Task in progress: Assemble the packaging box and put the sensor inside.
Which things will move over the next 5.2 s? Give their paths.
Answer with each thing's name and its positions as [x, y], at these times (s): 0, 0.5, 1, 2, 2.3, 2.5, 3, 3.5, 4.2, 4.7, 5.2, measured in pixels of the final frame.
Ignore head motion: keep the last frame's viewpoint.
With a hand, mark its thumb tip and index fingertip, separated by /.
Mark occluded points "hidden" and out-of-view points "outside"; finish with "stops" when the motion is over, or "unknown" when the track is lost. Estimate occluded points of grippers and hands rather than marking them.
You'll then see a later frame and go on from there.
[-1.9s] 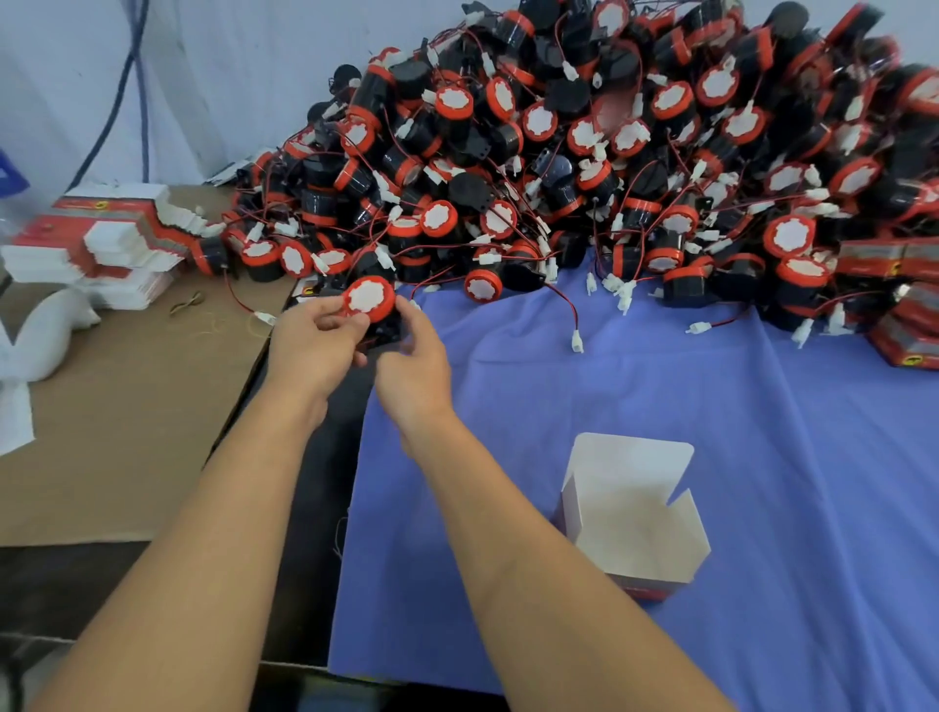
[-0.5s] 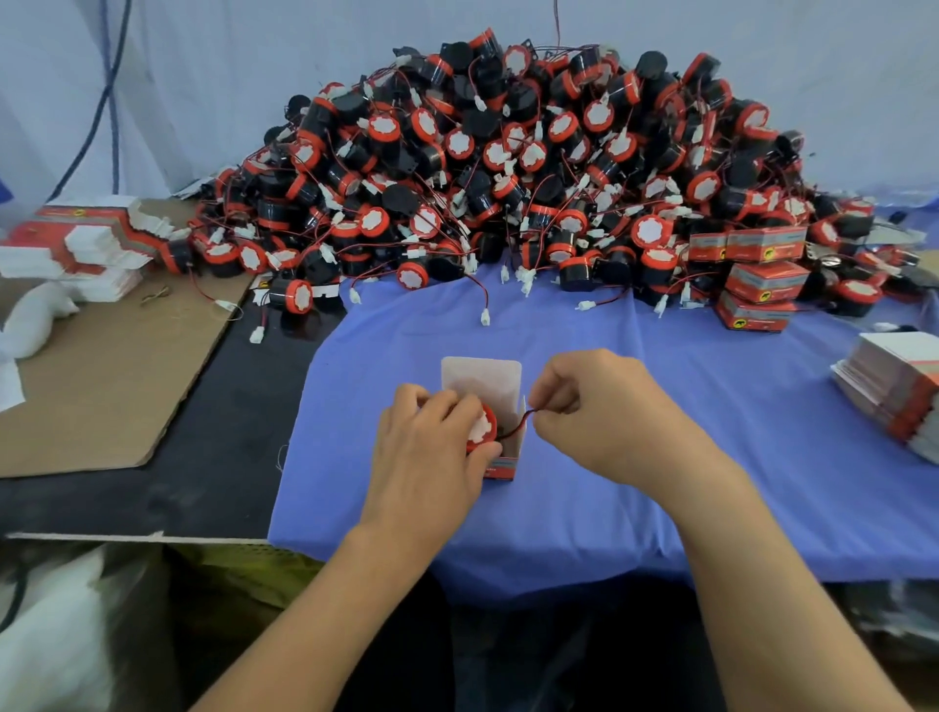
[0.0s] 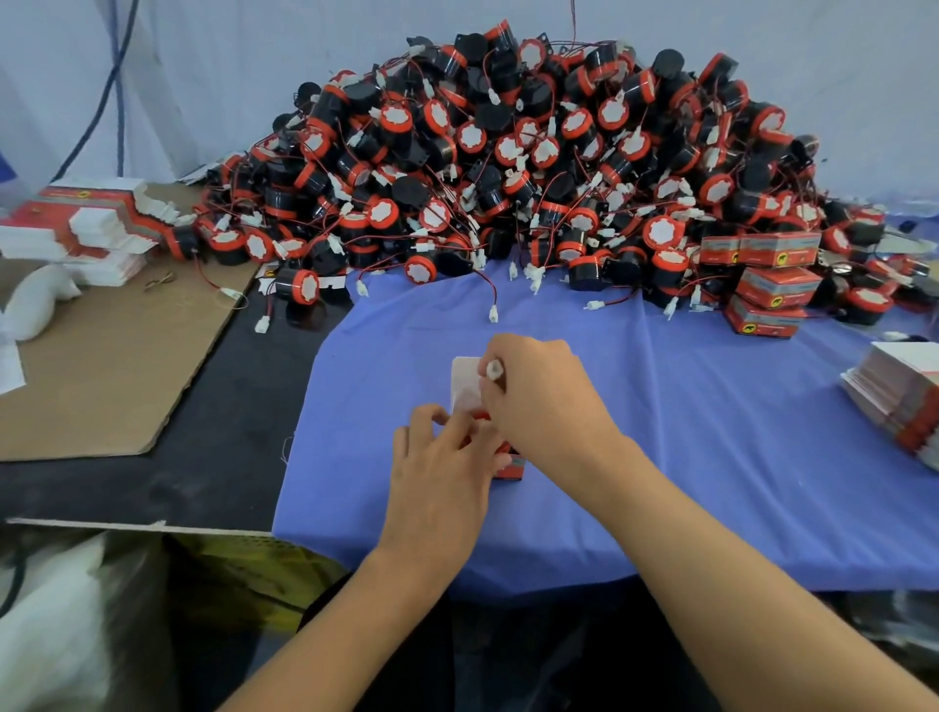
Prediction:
red and black wired sensor: [481, 423] [475, 434] [469, 444] [468, 434] [482, 420] [491, 426] [491, 426] hidden hidden hidden hidden
small red packaging box: [489, 437] [485, 416] [485, 422] [487, 419] [489, 419] [492, 422] [493, 428] [491, 435] [488, 433] [491, 441] [490, 448]
left hand: [490, 455]/[492, 450] [478, 460]/[485, 441] [455, 451]/[455, 438] [467, 460]/[462, 457] [470, 462]/[466, 452] [470, 459]/[469, 454] [464, 445]/[473, 428] [466, 427]/[460, 391] [468, 441]/[478, 405] [470, 422]/[476, 407] [466, 424]/[470, 413]
right hand: [503, 376]/[496, 379] [483, 419]/[464, 427] [468, 431]/[458, 440] [477, 431]/[466, 437] [483, 433]/[470, 436] [482, 436]/[486, 400] [534, 421]/[521, 401] [520, 429]/[518, 394] [516, 439]/[502, 408] [510, 427]/[501, 405] [509, 421]/[498, 407]

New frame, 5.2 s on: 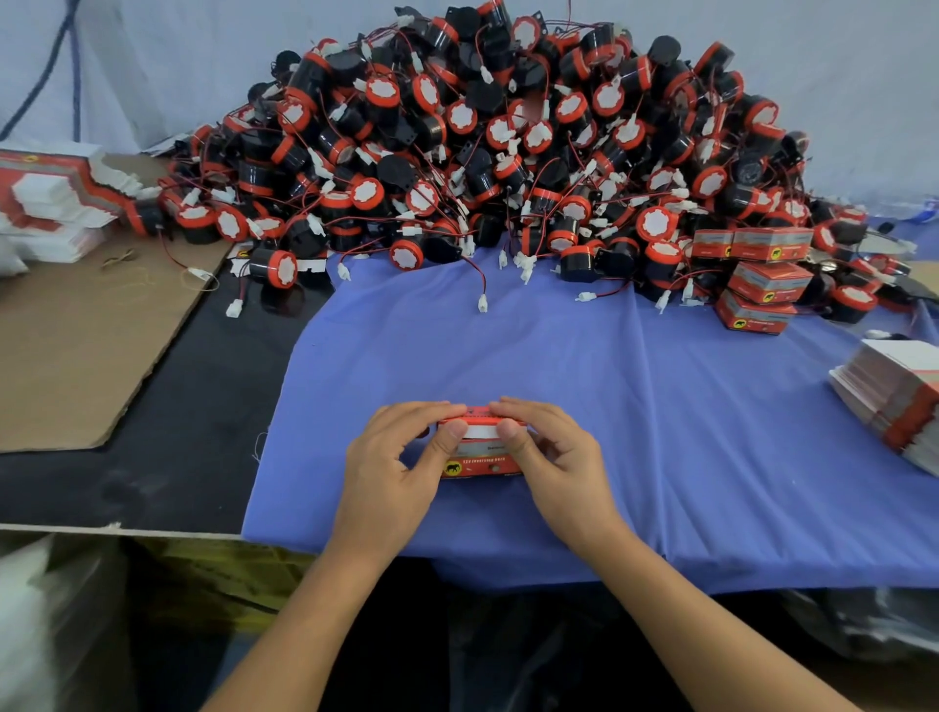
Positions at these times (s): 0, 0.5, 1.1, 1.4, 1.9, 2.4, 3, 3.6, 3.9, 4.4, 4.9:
small red packaging box: [480, 443] [473, 430] [471, 426] [469, 426] [468, 423] [472, 423] [681, 346] [772, 324] stops
left hand: [457, 419]/[461, 407] [454, 429]/[465, 415] [450, 433]/[457, 422] [456, 443]/[454, 432] [450, 451]/[460, 436] [452, 445]/[461, 425] [652, 384]/[659, 343] [714, 368]/[750, 333] [716, 371]/[733, 327] [910, 371]/[932, 354] outside
right hand: [503, 416]/[492, 401] [493, 435]/[489, 407] [505, 433]/[506, 425] [511, 444]/[509, 444] [507, 450]/[489, 424] [497, 446]/[491, 405] [691, 384]/[695, 348] [751, 358]/[792, 327] [749, 359]/[802, 327] outside outside

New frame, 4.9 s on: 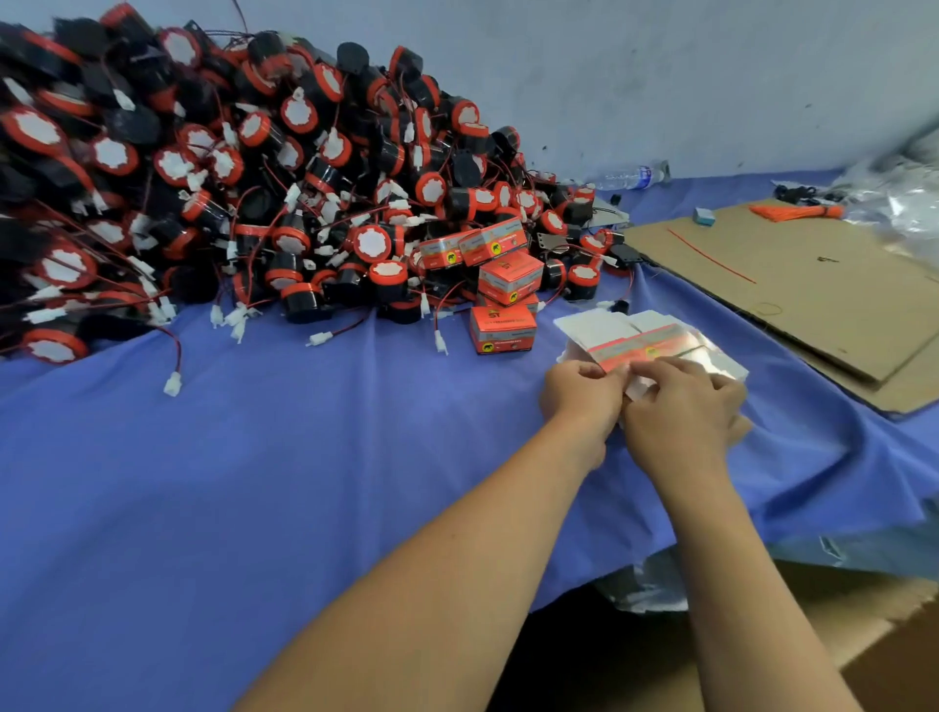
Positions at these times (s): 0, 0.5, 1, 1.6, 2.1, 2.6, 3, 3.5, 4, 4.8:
small red packaging box: [646, 346] [650, 338] [458, 324] [113, 513] [159, 508] [126, 553] [168, 568] [96, 605] [117, 614] [88, 630]
left hand: [626, 369]/[623, 383] [617, 365]/[616, 365] [397, 368]/[374, 317] [130, 576]/[32, 510] [162, 623]/[54, 517] [96, 653]/[44, 549] [71, 685]/[74, 542] outside outside outside
right hand: [650, 389]/[627, 368] [671, 380]/[697, 340] [476, 393]/[521, 316] [110, 582]/[174, 516] [127, 581]/[138, 584] [168, 552]/[193, 464] [192, 526]/[179, 555] [92, 629]/[70, 584] [125, 619]/[37, 600] outside/[81, 634]

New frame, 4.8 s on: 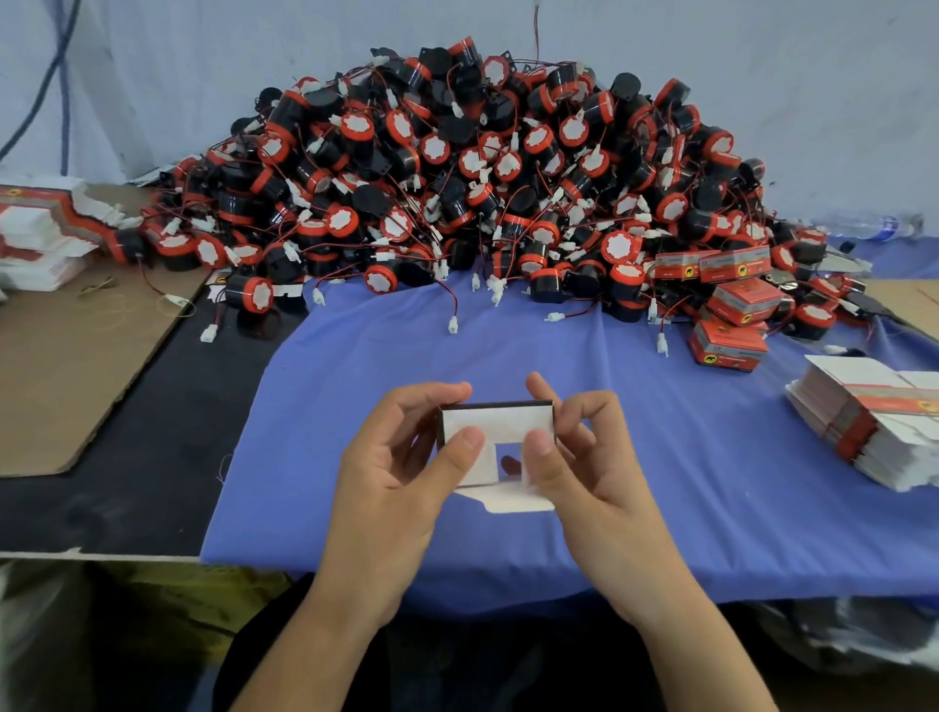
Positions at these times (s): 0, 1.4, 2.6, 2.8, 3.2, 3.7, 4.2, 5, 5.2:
small red packaging box: [497, 452] [515, 436] [519, 466] [533, 473] [539, 471] [543, 477] [485, 409] [476, 473] [476, 473]
left hand: [477, 434]/[466, 398] [491, 456]/[497, 428] [486, 455]/[493, 435] [488, 459]/[503, 436] [488, 483]/[495, 446] [550, 549]/[513, 452] [489, 479]/[424, 400] [397, 377]/[412, 354] [458, 319]/[465, 304]
right hand: [533, 429]/[550, 441] [502, 467]/[568, 395] [496, 480]/[553, 406] [500, 485]/[553, 393] [512, 502]/[578, 404] [524, 480]/[585, 385] [500, 445]/[505, 409] [585, 382]/[581, 374] [546, 325]/[563, 315]

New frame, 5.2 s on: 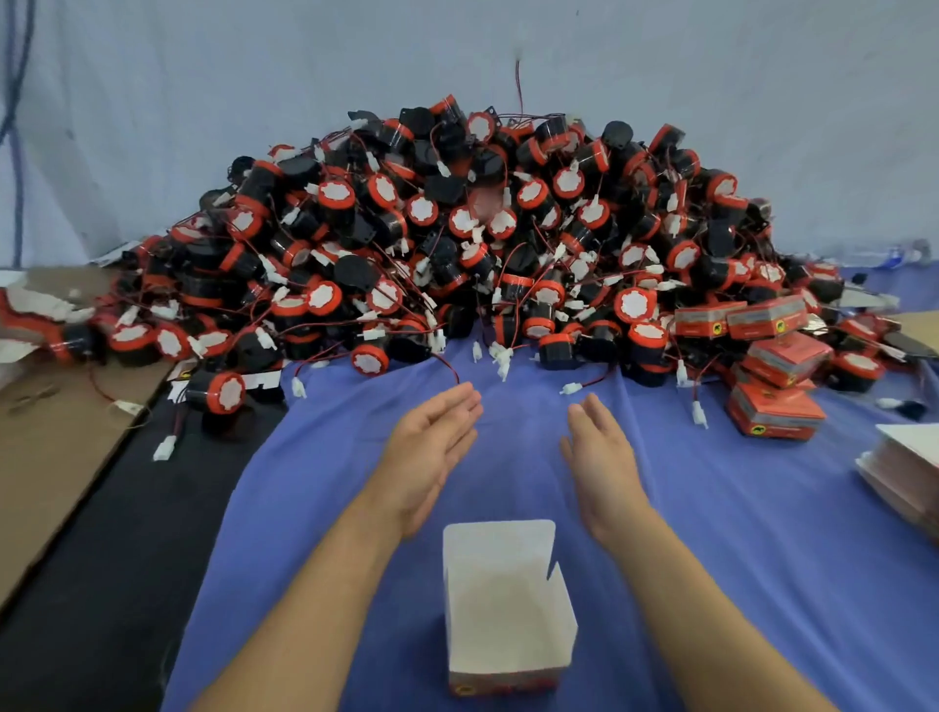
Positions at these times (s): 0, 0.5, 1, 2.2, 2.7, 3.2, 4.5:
small red packaging box: [506, 617] [506, 617] [506, 617] [501, 584] [493, 577] [493, 557] [497, 564]
red and black wired sensor: [556, 349] [551, 344] [525, 347] [497, 625] [475, 610] hidden hidden
left hand: [466, 416]/[472, 394] [548, 359]/[558, 350] [537, 337]/[524, 349] [501, 661]/[483, 613] [480, 668]/[497, 626] [489, 680]/[504, 626] [410, 682]/[441, 693]
right hand: [570, 411]/[586, 393] [546, 370]/[571, 332] [560, 381]/[545, 337] [545, 543]/[556, 570] [500, 563]/[512, 573] [462, 585]/[479, 628] [454, 627]/[451, 634]

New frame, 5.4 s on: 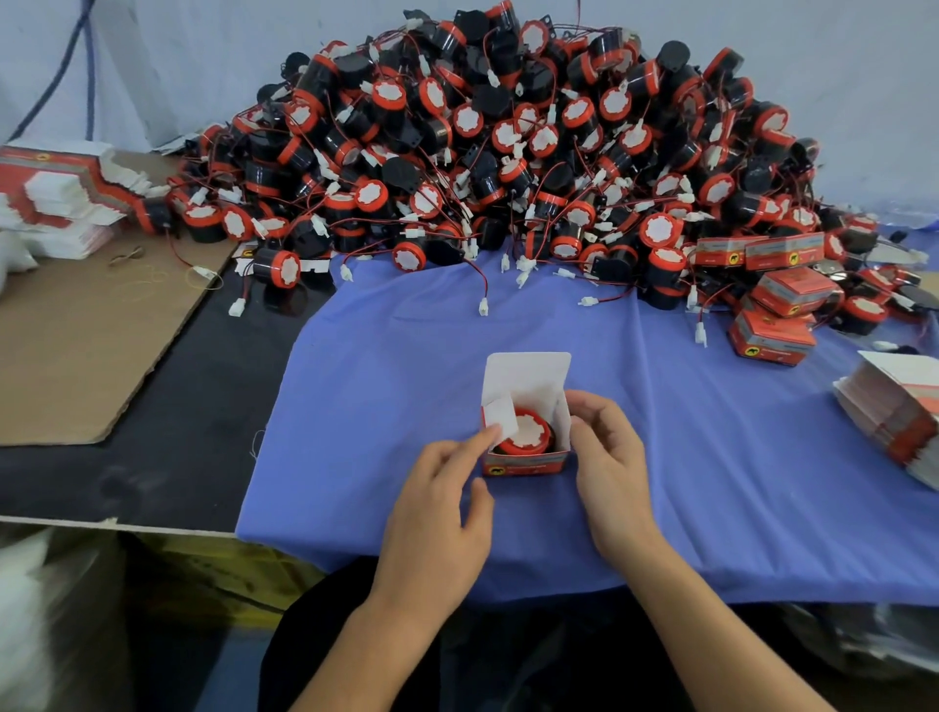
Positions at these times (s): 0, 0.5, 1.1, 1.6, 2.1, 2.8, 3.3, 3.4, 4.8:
small red packaging box: [525, 430] [524, 433] [508, 436] [508, 436] [502, 433] [500, 433] [509, 423] [526, 413] [800, 301]
left hand: [481, 480]/[496, 425] [497, 433]/[482, 420] [485, 446]/[493, 407] [479, 428]/[487, 405] [475, 435]/[480, 412] [466, 459]/[470, 438] [490, 441]/[484, 416] [507, 437]/[492, 411] [741, 350]/[752, 309]
right hand: [571, 424]/[557, 399] [561, 430]/[553, 390] [535, 449]/[528, 409] [539, 433]/[527, 408] [530, 440]/[528, 425] [531, 445]/[523, 427] [540, 481]/[542, 402] [555, 465]/[574, 397] [768, 369]/[781, 335]

